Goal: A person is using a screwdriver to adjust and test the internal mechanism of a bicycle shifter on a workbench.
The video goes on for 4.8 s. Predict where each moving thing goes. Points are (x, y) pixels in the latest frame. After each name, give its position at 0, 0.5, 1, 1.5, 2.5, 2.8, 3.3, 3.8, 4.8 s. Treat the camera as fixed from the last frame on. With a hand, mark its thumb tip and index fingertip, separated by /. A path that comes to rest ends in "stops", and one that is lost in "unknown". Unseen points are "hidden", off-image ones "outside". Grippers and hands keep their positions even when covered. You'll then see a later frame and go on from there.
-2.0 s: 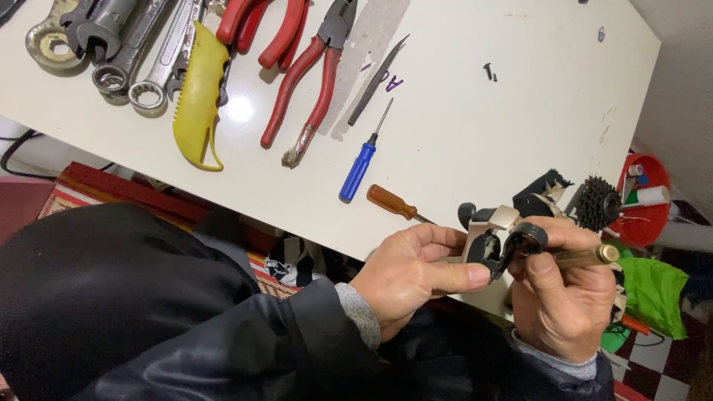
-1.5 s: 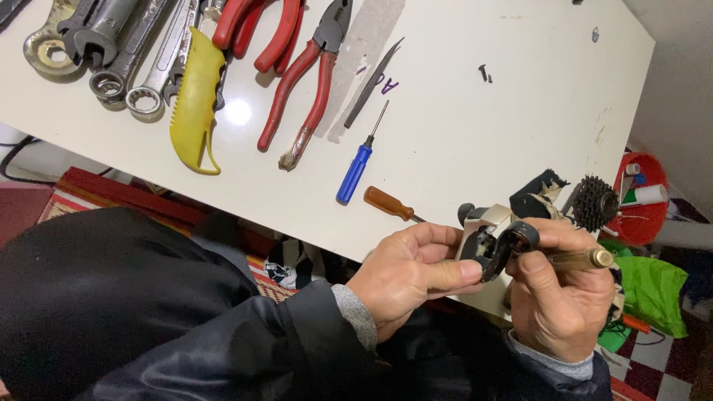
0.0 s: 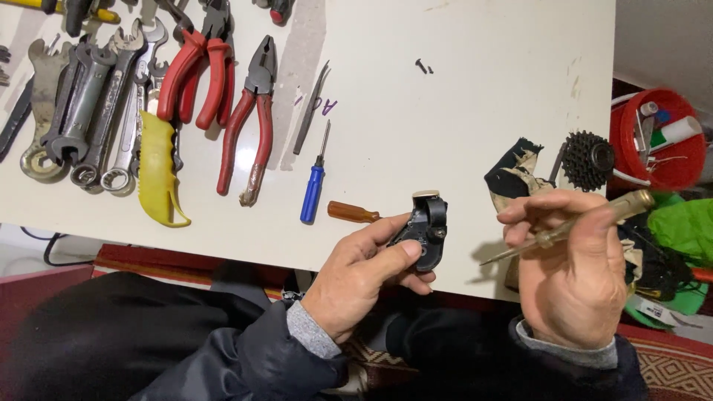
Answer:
black and silver bicycle shifter: (424, 232) (429, 233) (437, 237) (436, 236) (429, 231) (426, 229) (426, 242) (427, 247) (427, 250)
long clear-handled tester screwdriver: (568, 228) (572, 235) (547, 240) (528, 236) (529, 230) (524, 228) (495, 242) (487, 241) (485, 247)
left hand: (415, 244)/(429, 219) (418, 245)/(432, 216) (426, 250)/(437, 217) (424, 251)/(437, 216) (420, 245)/(433, 220) (421, 241)/(436, 231) (429, 266)/(423, 239) (405, 243)/(422, 253) (408, 247)/(415, 255)
right hand: (603, 213)/(541, 206) (595, 221)/(557, 222) (549, 231)/(530, 229) (534, 224)/(508, 224) (538, 216)/(510, 220) (535, 212)/(505, 217) (455, 240)/(453, 225) (445, 238)/(445, 229) (443, 242)/(446, 237)

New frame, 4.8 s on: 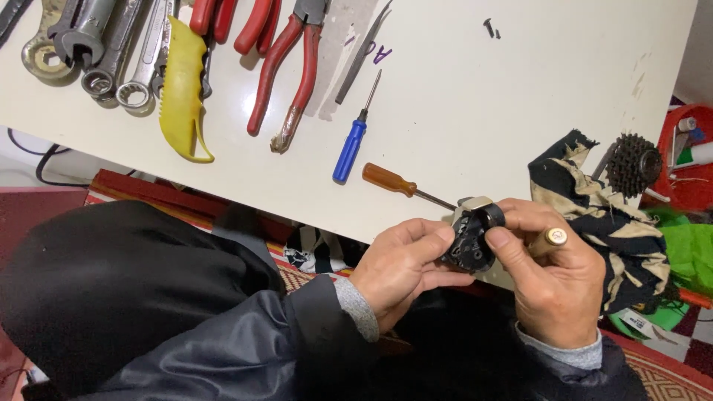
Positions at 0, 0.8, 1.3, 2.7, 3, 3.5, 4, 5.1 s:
black and silver bicycle shifter: (471, 235) (471, 239) (475, 241) (478, 242) (479, 242) (481, 242) stops
long clear-handled tester screwdriver: (544, 243) (541, 239) (554, 239) (555, 255) (559, 258) (560, 259) (568, 273) (581, 271)
right hand: (493, 230)/(499, 225) (489, 236)/(499, 234) (500, 232)/(504, 234) (501, 245)/(507, 237) (505, 249)/(506, 237) (509, 253)/(513, 242) (515, 263)/(516, 250) (532, 257)/(534, 246)

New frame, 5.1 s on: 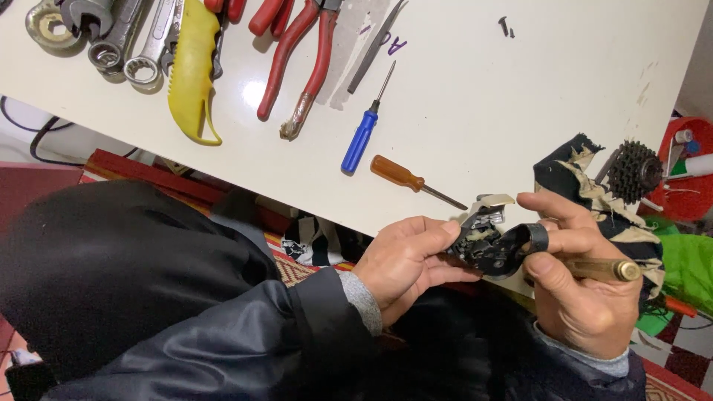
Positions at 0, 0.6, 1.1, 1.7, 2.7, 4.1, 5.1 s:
black and silver bicycle shifter: (492, 237) (487, 236) (483, 236) (479, 235) (481, 235) (475, 230) (475, 231)
long clear-handled tester screwdriver: (587, 268) (574, 263) (567, 254) (561, 247) (555, 246) (606, 268) (567, 261)
left hand: (455, 222)/(453, 240) (454, 223)/(449, 239) (453, 224)/(450, 241) (449, 221)/(439, 241) (466, 235)/(458, 237) stops
right hand: (538, 254)/(541, 242) (521, 249)/(525, 239) (512, 241)/(514, 230) (506, 233)/(512, 226) (499, 237)/(508, 234) (554, 255)/(592, 243) (515, 249)/(542, 239)

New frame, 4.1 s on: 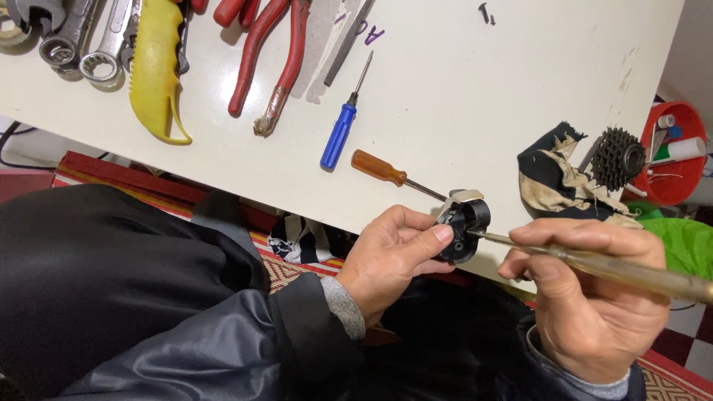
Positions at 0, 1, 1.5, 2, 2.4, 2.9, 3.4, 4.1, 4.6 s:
black and silver bicycle shifter: (460, 226) (460, 227) (452, 222) (452, 220) (456, 222) (453, 222) (453, 222) (447, 217) (441, 216)
long clear-handled tester screwdriver: (590, 263) (551, 257) (532, 256) (548, 252) (549, 253) (548, 256) (544, 255) (528, 254) (519, 255)
left hand: (446, 228)/(437, 230) (447, 231)/(435, 232) (442, 223)/(431, 228) (442, 224)/(433, 220) (445, 228)/(434, 223) (443, 225)/(434, 224) (443, 227)/(433, 225) (440, 227)/(427, 223) (435, 222)/(424, 223)
right hand: (538, 251)/(576, 238) (499, 246)/(526, 235) (482, 245)/(508, 236) (497, 242)/(523, 232) (498, 242)/(524, 234) (499, 244)/(527, 239) (493, 243)/(518, 236) (481, 241)/(506, 236) (473, 242)/(497, 236)

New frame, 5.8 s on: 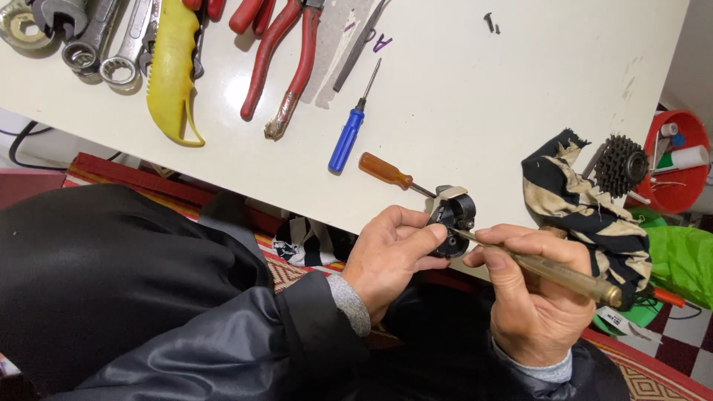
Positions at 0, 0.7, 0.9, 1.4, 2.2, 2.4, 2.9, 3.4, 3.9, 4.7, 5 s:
black and silver bicycle shifter: (450, 222) (456, 212) (462, 209) (475, 208) (487, 219) (486, 217) (485, 217) (488, 222) (483, 220) stops
long clear-handled tester screwdriver: (535, 264) (592, 264) (592, 276) (612, 309) (595, 302) (584, 285) (564, 265) (561, 262) (561, 263) (568, 261) (565, 253)
left hand: (443, 227)/(434, 227) (439, 206)/(439, 216) (445, 199)/(448, 211) (461, 192)/(461, 210) (474, 207)/(471, 220) (472, 207)/(472, 217) (469, 210)/(463, 211) (472, 217)/(464, 215) stops
right hand: (494, 244)/(518, 244) (571, 254)/(591, 241) (567, 267)/(589, 253) (581, 301)/(602, 285) (564, 293)/(580, 273) (562, 279)/(572, 265) (547, 262)/(556, 243) (552, 260)/(555, 242) (547, 266)/(556, 246) (562, 258)/(559, 239) (556, 252)/(553, 235)

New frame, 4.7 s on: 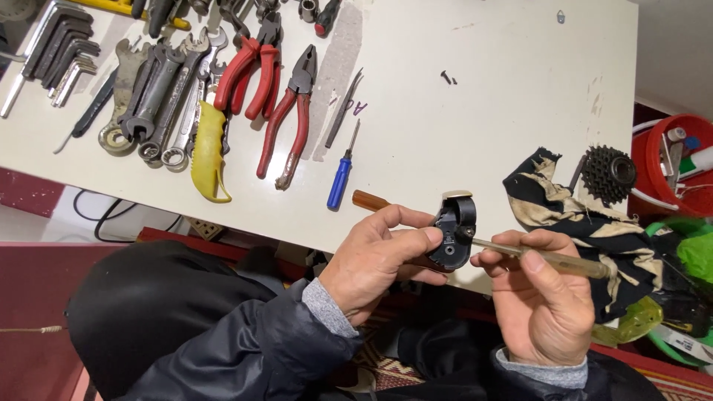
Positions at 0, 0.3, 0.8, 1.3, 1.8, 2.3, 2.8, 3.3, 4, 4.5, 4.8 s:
long clear-handled tester screwdriver: (539, 258) (536, 253) (540, 253) (543, 255) (557, 287) (538, 286) (534, 287) (534, 284) (535, 286) (529, 282) (529, 280)
left hand: (438, 231)/(435, 228) (436, 232)/(435, 228) (440, 236)/(436, 232) (438, 235)/(434, 233) (436, 238)/(427, 232) (439, 244)/(429, 235) stops
right hand: (532, 256)/(527, 240) (527, 253)/(523, 238) (537, 254)/(529, 236) (541, 254)/(534, 239) (529, 271)/(547, 262) (500, 268)/(517, 257) (495, 268)/(512, 259) (492, 265)/(510, 256) (497, 265)/(518, 256) (491, 263)/(508, 256) (491, 262)/(508, 255)

